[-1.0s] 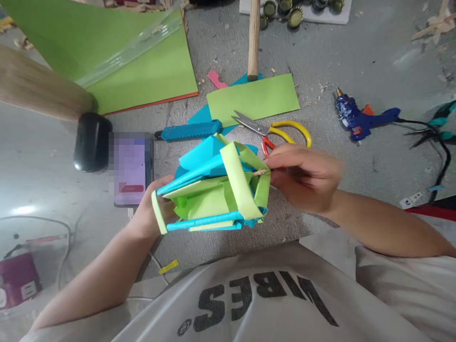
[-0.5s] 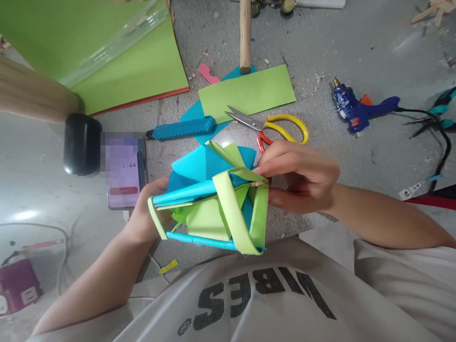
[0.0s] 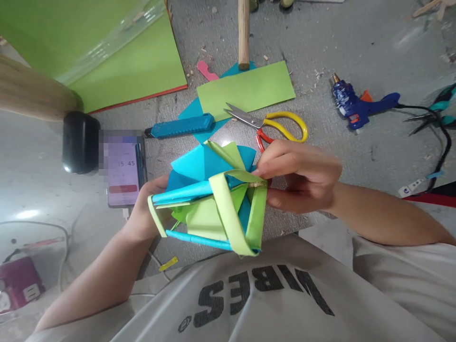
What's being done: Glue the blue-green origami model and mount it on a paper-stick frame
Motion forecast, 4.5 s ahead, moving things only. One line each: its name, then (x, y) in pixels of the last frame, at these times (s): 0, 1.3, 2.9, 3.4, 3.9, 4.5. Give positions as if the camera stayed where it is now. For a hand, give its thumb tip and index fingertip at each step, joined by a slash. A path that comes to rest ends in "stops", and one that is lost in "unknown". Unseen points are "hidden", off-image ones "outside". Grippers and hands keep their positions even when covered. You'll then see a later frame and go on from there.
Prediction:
blue-green origami model on a paper-stick frame: (211, 199) (209, 183) (200, 207) (201, 205) (203, 198) (203, 203)
left hand: (200, 216)/(181, 195) (184, 200)/(186, 192) unknown
right hand: (259, 199)/(252, 187) (260, 180)/(251, 153) (261, 202)/(266, 204) (265, 191)/(266, 206) (265, 195)/(261, 194) (264, 198)/(262, 192)

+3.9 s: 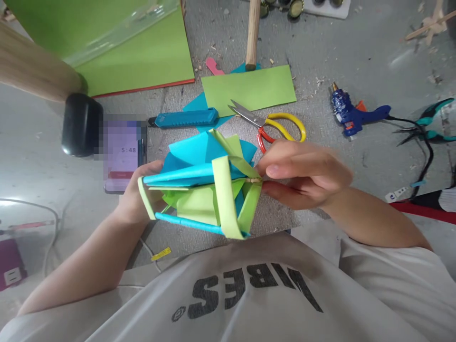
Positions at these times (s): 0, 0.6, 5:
blue-green origami model on a paper-stick frame: (203, 185) (204, 189) (210, 159)
left hand: (181, 174)/(179, 175) (188, 183)/(184, 175) (176, 181)/(181, 183)
right hand: (263, 185)/(262, 178) (262, 188)/(262, 179) (252, 152)/(261, 136)

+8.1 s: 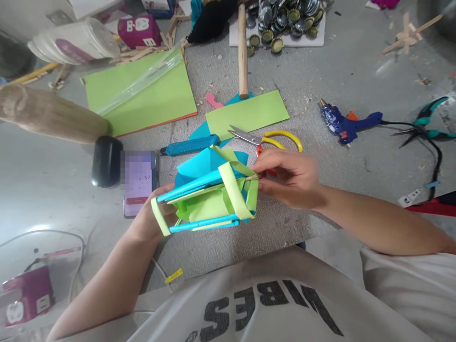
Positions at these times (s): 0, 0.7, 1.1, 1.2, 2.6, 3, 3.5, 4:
blue-green origami model on a paper-stick frame: (208, 191) (209, 194) (208, 192) (208, 191) hidden (195, 181) (200, 187) (205, 194)
right hand: (251, 190)/(248, 179) (255, 191)/(259, 184) (252, 194)/(255, 186) (252, 193)/(255, 186) (273, 161)/(274, 171) (304, 126)/(300, 138) (274, 153)/(267, 153) (257, 185)/(253, 183)

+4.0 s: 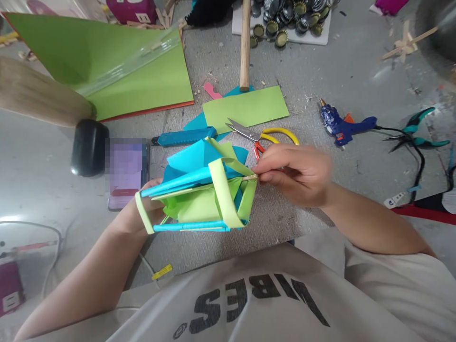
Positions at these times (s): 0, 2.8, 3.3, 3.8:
right hand: (255, 181)/(251, 179) (316, 168)/(315, 173) (256, 180)/(242, 160) (280, 205)/(260, 198)

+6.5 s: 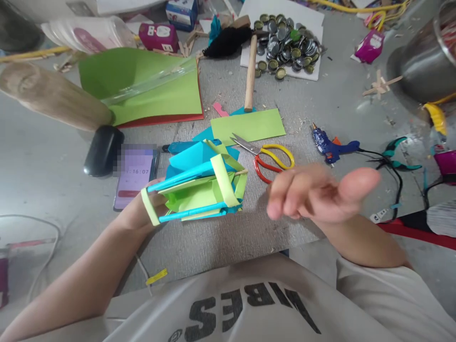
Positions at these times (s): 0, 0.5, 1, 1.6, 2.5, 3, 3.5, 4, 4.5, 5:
right hand: (364, 180)/(270, 215) (370, 132)/(276, 177) (326, 155)/(259, 146) (335, 159)/(260, 166) (269, 154)/(265, 155) (257, 176)/(270, 169) (268, 160)/(288, 149) (268, 150)/(277, 132) (286, 143)/(284, 133) (268, 149)/(297, 141)

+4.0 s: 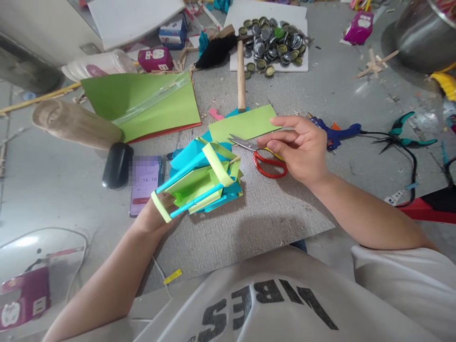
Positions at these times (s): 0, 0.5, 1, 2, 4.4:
blue-green origami model on a paper-stick frame: (199, 181) (200, 180) (201, 180) (202, 182) (209, 185)
right hand: (261, 142)/(269, 124) (276, 133)/(276, 124) (262, 141)/(289, 130) (293, 119)/(322, 51) (255, 173)/(254, 171)

